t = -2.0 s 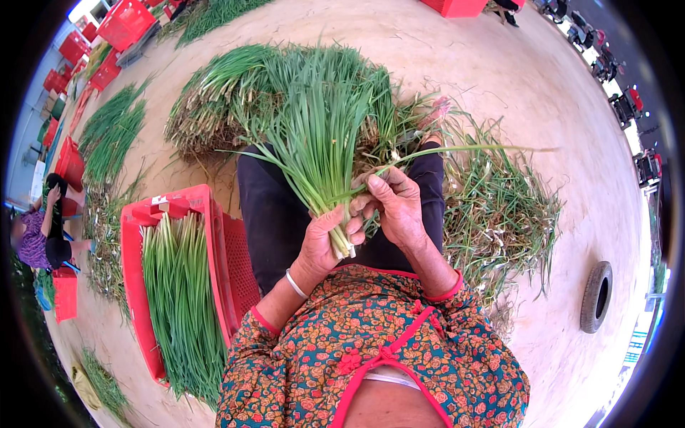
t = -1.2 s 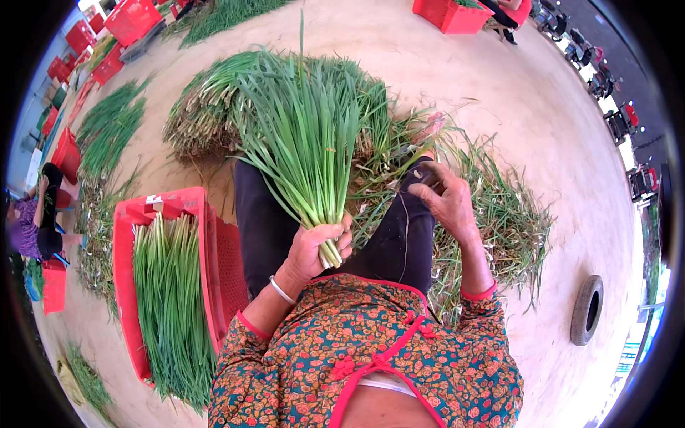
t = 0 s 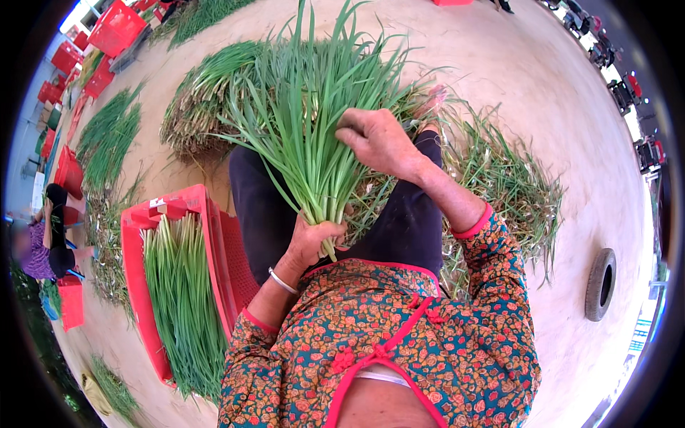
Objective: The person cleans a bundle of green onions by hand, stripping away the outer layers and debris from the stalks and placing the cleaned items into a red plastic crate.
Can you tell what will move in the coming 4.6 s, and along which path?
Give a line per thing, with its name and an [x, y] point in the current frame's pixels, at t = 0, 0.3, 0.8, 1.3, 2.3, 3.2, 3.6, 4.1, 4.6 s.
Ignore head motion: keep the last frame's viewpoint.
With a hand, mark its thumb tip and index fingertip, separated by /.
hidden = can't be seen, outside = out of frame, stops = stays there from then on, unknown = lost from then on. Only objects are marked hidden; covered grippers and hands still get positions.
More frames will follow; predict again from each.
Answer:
bundle of green onions: [314, 144] [315, 147] [320, 138] [362, 151] [305, 156] [295, 147] [307, 153] [295, 143] [287, 139]
curled yellow-green onion leaf: hidden hidden hidden hidden hidden hidden [333, 67] [324, 67] [332, 91]
left hand: [341, 227]/[348, 208] [335, 217]/[346, 199] [339, 219]/[343, 198] [307, 209]/[306, 162] [333, 209]/[335, 199] [335, 205]/[333, 188] [334, 221]/[347, 196] [341, 219]/[346, 198] [340, 215]/[344, 195]
right hand: [346, 128]/[346, 122] [367, 136]/[364, 129] [425, 133]/[430, 121] [332, 152]/[323, 150] [320, 192]/[334, 170] [346, 181]/[352, 163] [343, 174]/[331, 165] [348, 176]/[346, 166] [338, 166]/[341, 159]

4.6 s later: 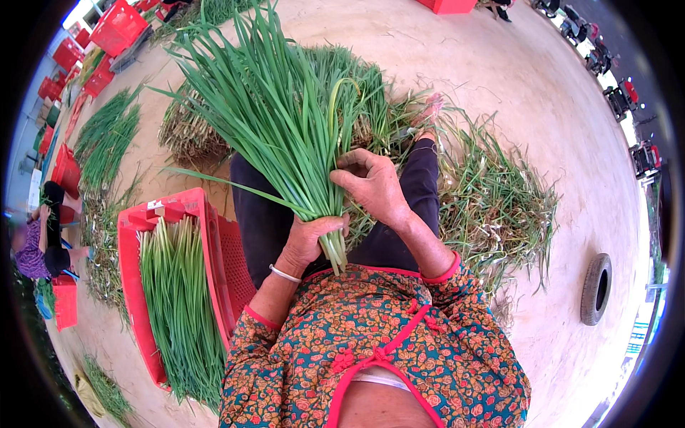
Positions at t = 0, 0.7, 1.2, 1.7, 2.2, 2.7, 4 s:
bundle of green onions: [287, 144] [303, 149] [315, 152] [310, 146] [331, 149] [313, 140] [317, 142]
curled yellow-green onion leaf: [333, 98] [364, 111] [371, 93] [363, 87] [382, 21] hidden hidden
left hand: [338, 220]/[342, 201] [339, 180]/[340, 169] [345, 183]/[350, 176] [345, 173]/[346, 168] [367, 198]/[365, 191] [320, 162]/[339, 161] [333, 213]/[340, 191]
right hand: [337, 172]/[340, 165] [377, 203]/[375, 197] [369, 139]/[368, 142] [365, 129]/[364, 132] outside [380, 166]/[374, 159] [358, 159]/[358, 146]

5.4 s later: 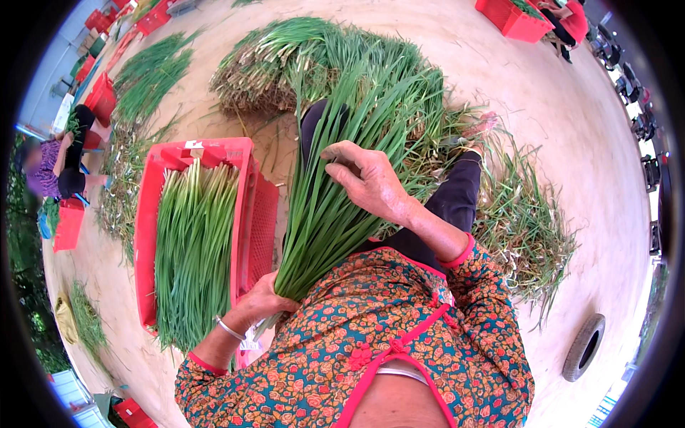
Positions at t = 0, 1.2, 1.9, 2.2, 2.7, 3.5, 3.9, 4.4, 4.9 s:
bundle of green onions: [332, 214] [314, 219] [317, 221] [315, 218] [310, 218] [311, 214] [314, 211] stops
left hand: [301, 309]/[303, 280] [263, 339]/[271, 311] [271, 334]/[277, 310] [277, 330]/[280, 307] [267, 336]/[273, 311] [270, 331]/[276, 306] [271, 330]/[276, 311] [271, 327]/[276, 304] [271, 328]/[276, 304]
right hand: [334, 166]/[331, 156] [373, 147]/[379, 147] [338, 147]/[341, 154] [337, 147]/[352, 149] [422, 67]/[432, 89] [367, 126]/[362, 119] [362, 134]/[364, 129] [374, 94]/[356, 80] [361, 69]/[358, 68]

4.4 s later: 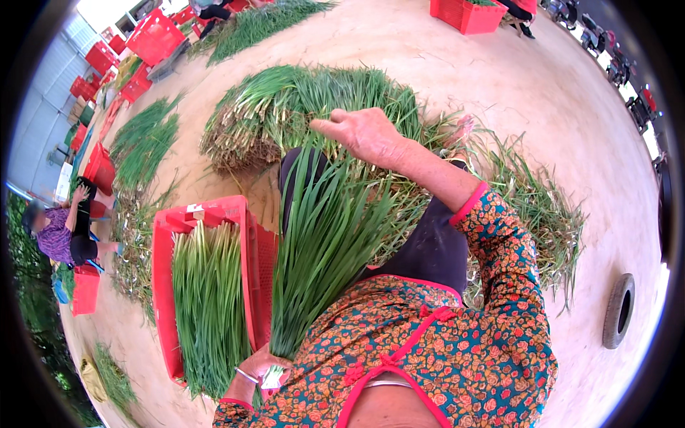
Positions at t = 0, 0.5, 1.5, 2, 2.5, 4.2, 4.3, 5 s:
bundle of green onions: [318, 246] [318, 248] [307, 256] [304, 256] [299, 256] stops
left hand: [293, 363]/[295, 342] [293, 365]/[295, 342] [295, 367]/[300, 343] [296, 365]/[301, 346] [295, 365]/[300, 347] [285, 372]/[291, 362] stops
right hand: [341, 135]/[322, 125] [326, 113]/[324, 113] [361, 179]/[363, 176] [336, 187]/[340, 180] [324, 199]/[331, 187] [332, 194]/[332, 191] [333, 195]/[332, 193] [394, 145]/[405, 143]

